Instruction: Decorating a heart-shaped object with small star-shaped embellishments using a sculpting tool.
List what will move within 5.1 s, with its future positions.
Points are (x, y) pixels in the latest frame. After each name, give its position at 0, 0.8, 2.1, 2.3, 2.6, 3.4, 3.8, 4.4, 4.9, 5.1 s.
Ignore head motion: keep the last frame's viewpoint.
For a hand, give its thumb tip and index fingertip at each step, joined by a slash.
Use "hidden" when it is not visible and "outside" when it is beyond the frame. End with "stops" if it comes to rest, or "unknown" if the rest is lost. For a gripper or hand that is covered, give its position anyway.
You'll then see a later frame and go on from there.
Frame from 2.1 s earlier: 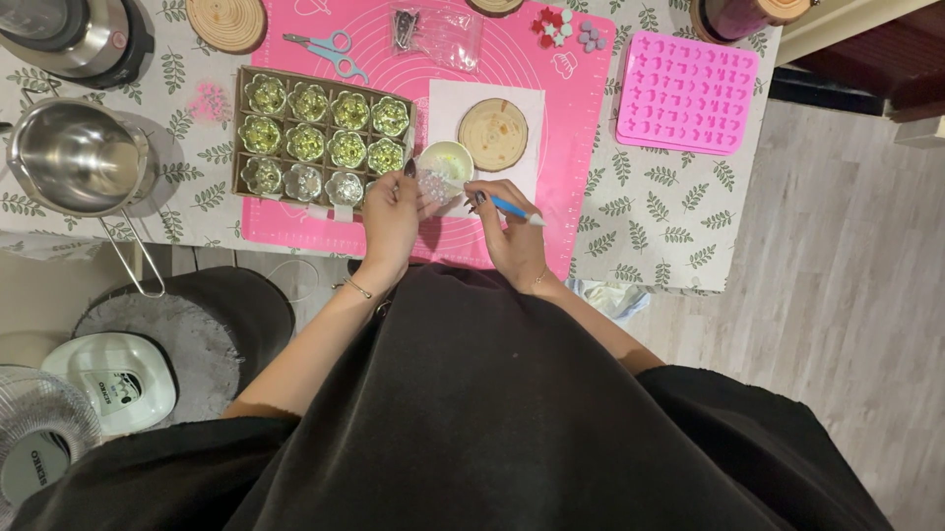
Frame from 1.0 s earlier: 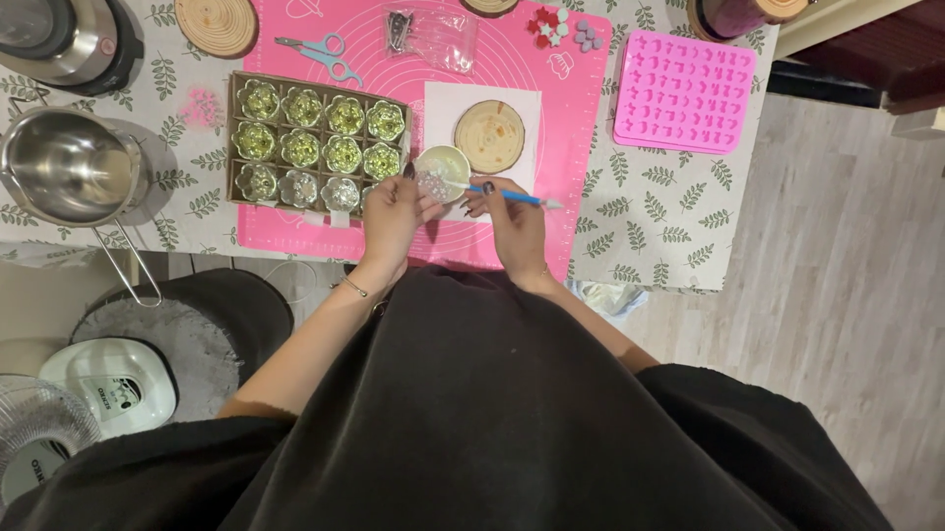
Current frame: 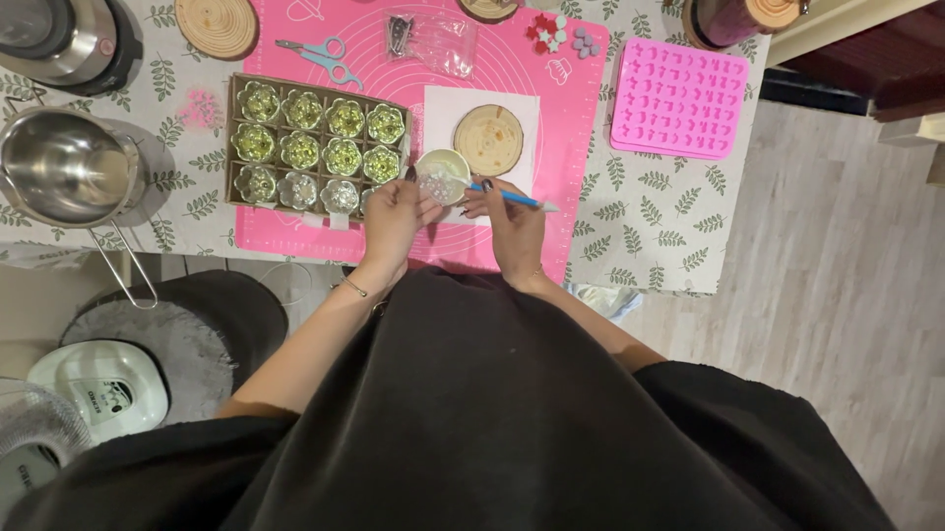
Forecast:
blue sculpting tool with white tips: (509, 196) (513, 185) (500, 207) (499, 201) (494, 207) (520, 181) (537, 184) (537, 187) (530, 147) (532, 145)
left hand: (411, 180)/(423, 188) (415, 182)/(428, 192) (416, 184)/(431, 189) (415, 183)/(430, 186) (417, 183)/(431, 182) (416, 184)/(427, 187) (415, 182)/(427, 184) (406, 179)/(417, 178) stops
right hand: (490, 189)/(477, 179) (491, 175)/(474, 172) (474, 197)/(464, 186) (469, 195)/(460, 184) (467, 197)/(460, 182) (508, 168)/(489, 171) (526, 174)/(508, 177) (523, 184)/(512, 174) (508, 149)/(514, 176) (509, 150)/(519, 186)

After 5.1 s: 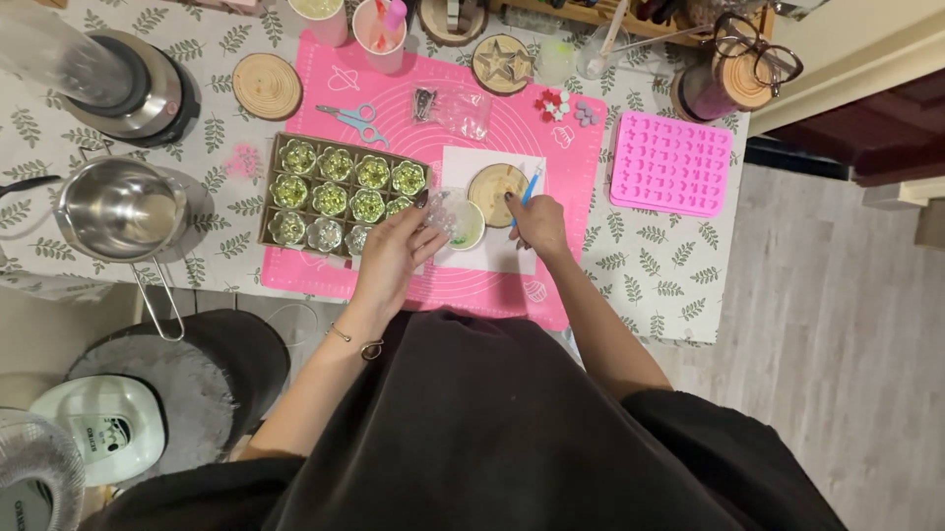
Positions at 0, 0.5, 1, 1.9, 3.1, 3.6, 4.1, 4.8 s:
translucent heart-shaped silicone mold: (442, 214) (454, 228) (462, 216) (455, 225) (455, 220) (449, 220) (442, 219) (474, 222)
left hand: (416, 211)/(427, 215) (425, 222)/(440, 227) (453, 242)/(439, 203) (458, 247)/(444, 202) (458, 252)/(448, 205) (436, 224)/(431, 208) (414, 216)/(421, 215) (431, 226)/(444, 233)
right hand: (507, 196)/(516, 228) (480, 252)/(480, 220) (487, 223)/(483, 217) (478, 232)/(486, 230) (457, 235)/(464, 231) (497, 218)/(498, 216) (433, 235)/(454, 229) (502, 228)/(501, 222)

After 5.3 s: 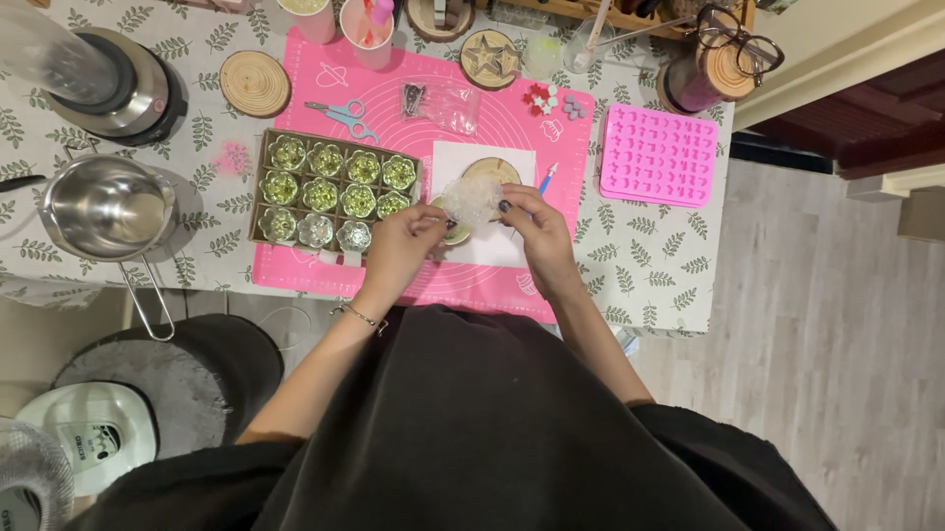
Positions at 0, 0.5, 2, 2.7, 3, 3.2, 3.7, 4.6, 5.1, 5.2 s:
translucent heart-shaped silicone mold: (471, 201) (461, 201) (430, 180) (411, 188) (415, 198) (418, 199) (421, 208) (422, 213) (412, 217) (413, 220)
blue sculpting tool with white tips: (546, 181) (546, 181) (609, 168) (570, 198) (571, 199) (576, 198) (579, 227) (581, 152) (625, 181) (652, 257)
left hand: (440, 224)/(446, 218) (429, 195)/(450, 196) (379, 174)/(421, 153) (390, 193)/(410, 154) (377, 194)/(408, 168) (379, 198)/(407, 167) (382, 201)/(416, 180) (368, 204)/(403, 177) (340, 216)/(398, 192) (343, 232)/(395, 194)
right hand: (507, 213)/(496, 204) (515, 194)/(507, 185) (561, 167)/(540, 150) (494, 190)/(501, 170) (498, 194)/(498, 175) (499, 198)/(503, 179) (486, 210)/(495, 202) (563, 184)/(526, 175) (596, 227)/(584, 152) (597, 270)/(577, 266)

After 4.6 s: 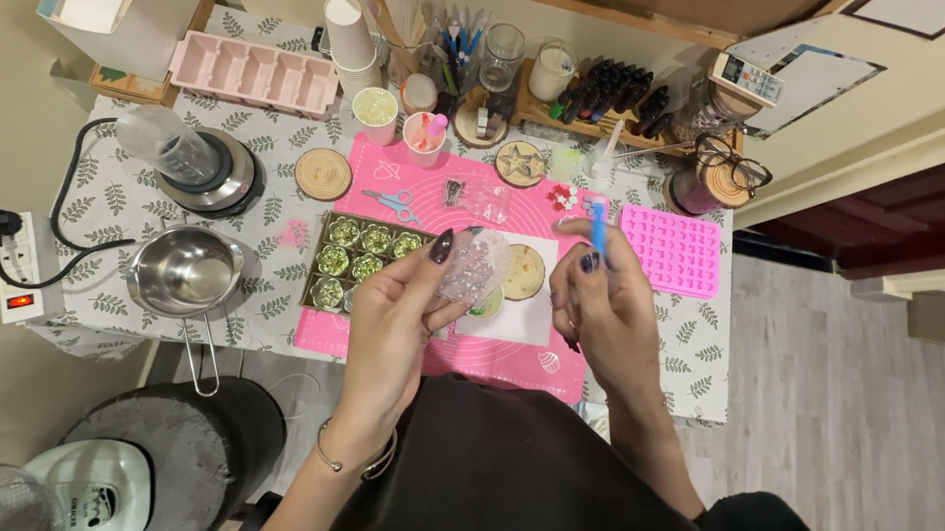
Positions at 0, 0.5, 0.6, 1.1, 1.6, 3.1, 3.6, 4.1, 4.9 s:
translucent heart-shaped silicone mold: (475, 268) (473, 269) (475, 270) (481, 270) (491, 264) (500, 261) (501, 251) (502, 255) (507, 257)
blue sculpting tool with white tips: (598, 230) (632, 252) (653, 306) (642, 312) (623, 352) (632, 335) (622, 318) (636, 334) (636, 333)
left hand: (437, 259)/(461, 241) (423, 264)/(462, 251) (425, 275)/(461, 252) (430, 281)/(468, 256) (443, 282)/(476, 244) (459, 279)/(483, 238) (454, 264)/(487, 223) (462, 280)/(485, 234) (466, 275)/(496, 230)
right hand: (586, 251)/(557, 244) (613, 283)/(602, 228) (616, 309)/(601, 306) (561, 301)/(578, 287) (527, 323)/(527, 307) (546, 309)/(547, 306) (571, 298)/(561, 292) (556, 296)/(557, 296) (552, 298)/(552, 292)

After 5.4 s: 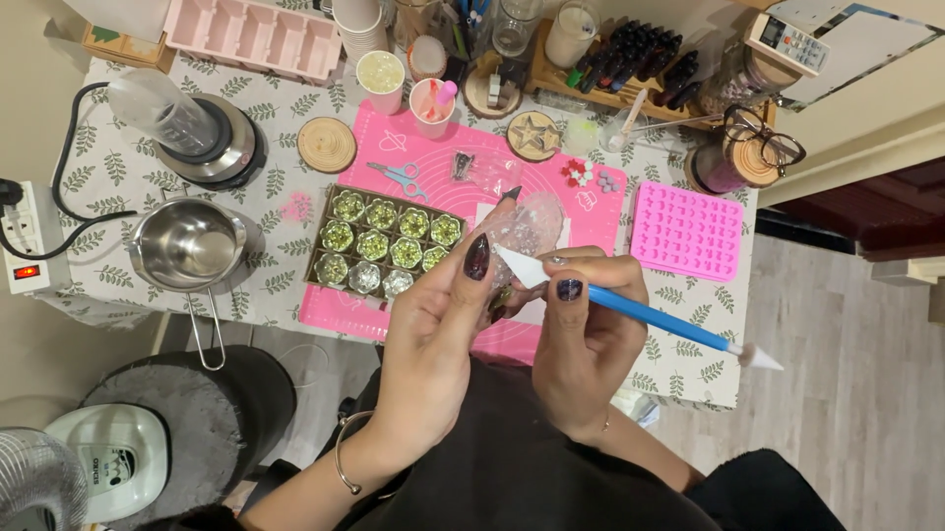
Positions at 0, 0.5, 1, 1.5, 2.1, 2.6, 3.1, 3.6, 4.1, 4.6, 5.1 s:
translucent heart-shaped silicone mold: (526, 236) (520, 234) (522, 238) (524, 235) (522, 238) (527, 239) (530, 238) (511, 256) (505, 255) stops
blue sculpting tool with white tips: (647, 314) (648, 297) (650, 296) (648, 295) (658, 304) (661, 312) (666, 311) (702, 309) (674, 288) (671, 285) (674, 310)
left hand: (482, 263)/(507, 210) (473, 259)/(505, 208) (484, 262)/(509, 209) (482, 257)/(510, 209) (478, 247)/(513, 207) (485, 271)/(511, 217) (483, 266)/(516, 221) (459, 271)/(499, 237) (457, 268)/(504, 238) (458, 266)/(500, 223) (459, 270)/(500, 234)
right hand: (563, 277)/(560, 271) (592, 271)/(579, 274) (581, 272)/(567, 278) (584, 274)/(567, 275) (570, 265)/(566, 269) (583, 273)/(581, 264) (592, 276)/(589, 266) (614, 266)/(606, 267) (588, 260)/(584, 255) (614, 260)/(599, 267) (596, 263)/(593, 264)

